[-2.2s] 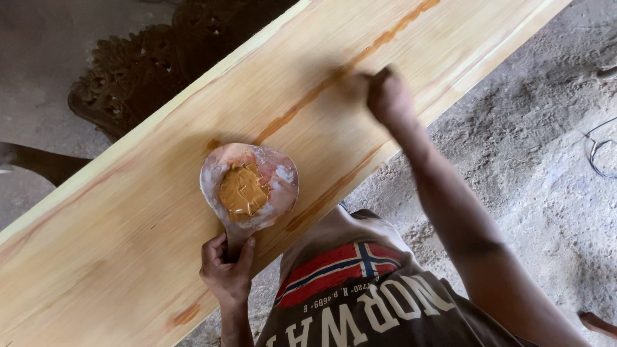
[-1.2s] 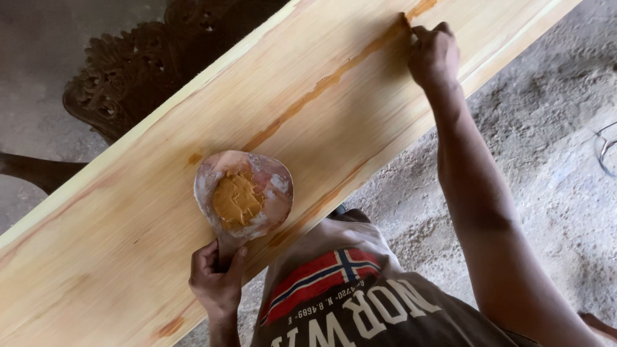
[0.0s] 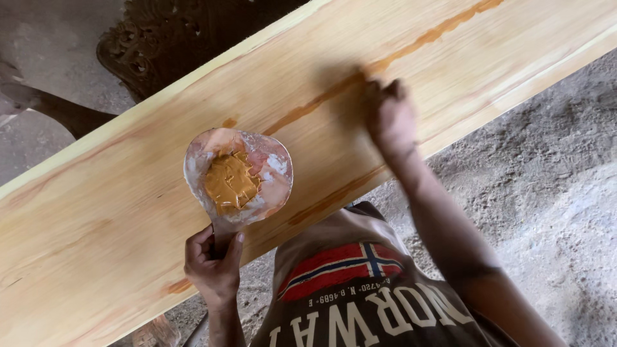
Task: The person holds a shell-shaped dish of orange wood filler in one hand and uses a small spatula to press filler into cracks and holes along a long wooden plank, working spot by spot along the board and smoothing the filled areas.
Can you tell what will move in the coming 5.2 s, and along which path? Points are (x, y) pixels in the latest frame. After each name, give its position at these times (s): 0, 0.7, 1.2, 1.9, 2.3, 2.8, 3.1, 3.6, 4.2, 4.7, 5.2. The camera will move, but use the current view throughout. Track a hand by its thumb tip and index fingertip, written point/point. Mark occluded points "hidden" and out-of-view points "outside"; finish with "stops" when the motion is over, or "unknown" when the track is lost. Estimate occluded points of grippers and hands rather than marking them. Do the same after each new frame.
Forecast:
pink scoop dish of orange filler: (238, 176) (198, 190) (139, 236) (168, 260) (133, 237) (147, 225) (160, 215) stops
small spatula: (367, 79) (297, 130) (243, 170) (300, 150) (255, 154) (293, 138) (280, 138) (265, 161) (259, 157) (241, 163) (275, 148)
left hand: (238, 235)/(213, 227) (209, 248)/(180, 244) (168, 290)/(140, 297) (187, 314)/(166, 321) (142, 293)/(114, 294) (144, 279)/(120, 274) (151, 267)/(127, 260) stops
right hand: (372, 100)/(367, 94) (317, 140)/(304, 127) (262, 174)/(236, 165) (315, 159)/(300, 142) (270, 163)/(256, 150) (301, 137)/(296, 129) (298, 140)/(284, 137) (278, 178)/(273, 162) (271, 174)/(265, 157) (262, 172)/(254, 158) (283, 167)/(277, 154)

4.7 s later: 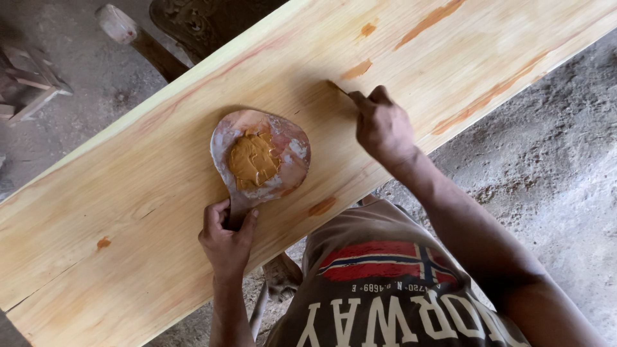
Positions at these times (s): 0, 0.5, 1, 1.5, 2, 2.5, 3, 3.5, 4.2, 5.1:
pink scoop dish of orange filler: (259, 157) (260, 158) (259, 159) (258, 159) (258, 158) (259, 158) (260, 158) (260, 158) (260, 157) (246, 241)
small spatula: (347, 93) (381, 75) (388, 70) (383, 72) (374, 80) (410, 57) (411, 57) (443, 89) (431, 88) (356, 196)
left hand: (253, 210)/(230, 203) (253, 211)/(229, 204) (253, 212)/(231, 205) (253, 212)/(229, 205) (254, 210)/(229, 204) (255, 211)/(230, 203) (255, 210)/(231, 204) (255, 211)/(231, 203) (259, 211)/(232, 200) (263, 298)/(240, 299)
right hand: (373, 100)/(361, 86) (391, 95)/(382, 82) (394, 95)/(390, 80) (398, 88)/(389, 70) (396, 81)/(386, 70) (424, 69)/(418, 52) (418, 66)/(407, 56) (448, 103)/(442, 92) (446, 97)/(435, 86) (370, 200)/(353, 192)

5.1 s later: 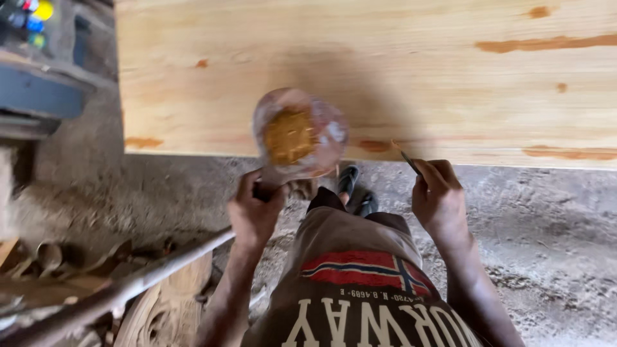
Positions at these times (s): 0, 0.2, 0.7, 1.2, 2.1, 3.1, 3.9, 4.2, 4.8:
pink scoop dish of orange filler: (298, 135) (317, 142) (284, 61) (305, 106) (311, 110) (310, 113) stops
small spatula: (411, 163) (385, 172) (420, 151) (415, 74) (341, 124) (413, 78) (433, 83) (420, 91) (415, 86)
left hand: (280, 186)/(264, 173) (292, 195)/(275, 176) (263, 116)/(243, 98) (269, 137)/(264, 113) (276, 143)/(272, 120) (271, 145)/(268, 121) stops
right hand: (420, 175)/(411, 157) (404, 185)/(394, 172) (431, 162)/(426, 153) (426, 84)/(425, 71) (347, 134)/(342, 128) (422, 89)/(417, 82) (444, 93)/(438, 85) (424, 102)/(419, 108) (412, 97)/(410, 87)

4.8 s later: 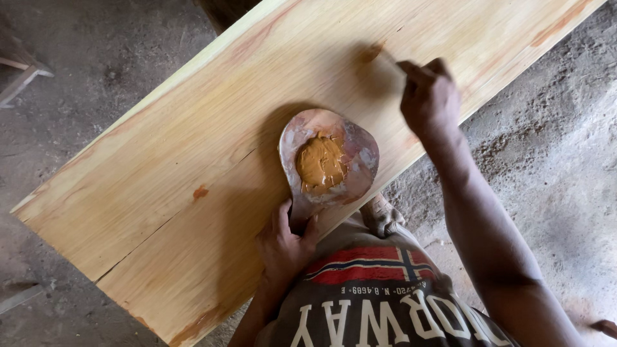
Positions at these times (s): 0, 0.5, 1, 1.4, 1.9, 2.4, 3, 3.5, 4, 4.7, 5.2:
small spatula: (394, 64) (381, 77) (406, 38) (393, 62) (448, 26) (381, 67) (429, 40) (391, 56) (372, 74) (368, 79) (410, 39)
right hand: (401, 75)/(389, 68) (403, 74)/(394, 73) (423, 35)/(412, 39) (409, 71)/(395, 64) (468, 32)/(454, 29) (399, 87)/(388, 71) (433, 49)/(422, 40) (408, 67)/(401, 57) (393, 81)/(382, 70) (394, 76)/(378, 69) (420, 47)/(411, 37)

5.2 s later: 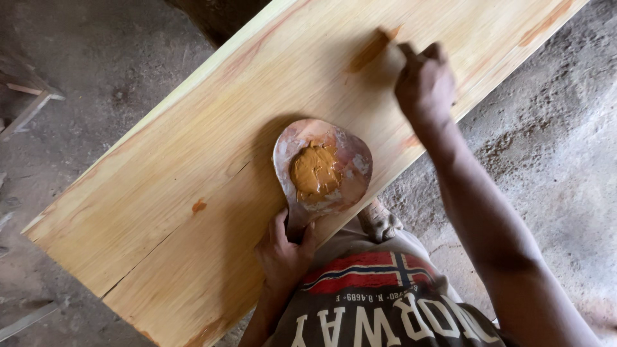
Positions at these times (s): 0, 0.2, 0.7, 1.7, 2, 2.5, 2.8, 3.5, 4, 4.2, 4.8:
pink scoop dish of orange filler: (321, 169) (321, 169) (322, 169) (321, 169) (322, 169) (320, 167) (323, 166) (276, 193) (216, 181) (137, 136) (186, 101)
small spatula: (397, 46) (385, 64) (425, 27) (395, 52) (422, 26) (440, 5) (386, 64) (318, 204) (317, 197) (360, 153) (275, 156)
left hand: (312, 223)/(287, 207) (312, 225)/(287, 208) (312, 225)/(287, 209) (312, 225)/(288, 209) (312, 224)/(288, 207) (311, 223)/(288, 207) (316, 221)/(288, 205) (278, 246)/(251, 235) (230, 242)/(199, 240) (155, 189)/(122, 194) (178, 145)/(153, 144)
right hand: (408, 54)/(398, 44) (395, 64)/(382, 59) (438, 38)/(429, 22) (424, 40)/(413, 36) (432, 21)/(432, 18) (447, 21)/(435, 11) (406, 67)/(393, 61) (343, 198)/(326, 197) (335, 196)/(324, 195) (374, 157)/(364, 152) (297, 156)/(281, 155)

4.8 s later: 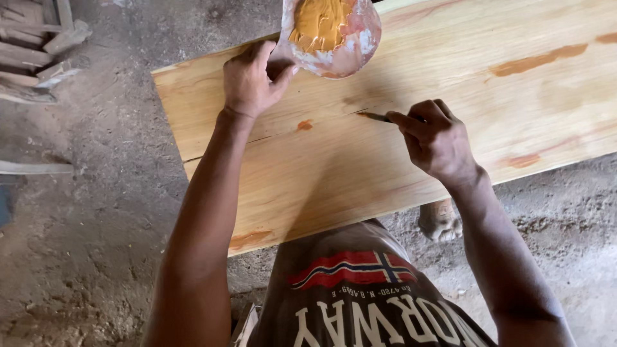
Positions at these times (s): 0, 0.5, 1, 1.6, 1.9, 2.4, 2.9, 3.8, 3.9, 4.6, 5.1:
pink scoop dish of orange filler: (328, 29) (327, 28) (328, 47) (326, 41) (329, 40) (326, 40) (326, 43) (328, 44) (328, 44) (326, 41) (324, 39)
small spatula: (383, 118) (381, 106) (373, 107) (387, 116) (391, 122) (362, 131) (377, 129) (389, 120) (378, 124) (431, 121) (365, 131)
left hand: (296, 66)/(277, 53) (294, 60)/(272, 48) (292, 63)/(275, 40) (297, 68)/(272, 59) stops
right hand: (401, 128)/(390, 119) (408, 107)/(389, 104) (401, 103)/(387, 105) (405, 129)/(393, 120) (392, 141)/(386, 133) (379, 145)/(366, 127) (389, 140)/(378, 128) (407, 125)/(399, 118) (403, 128)/(394, 121) (448, 122)/(443, 117) (393, 144)/(384, 126)

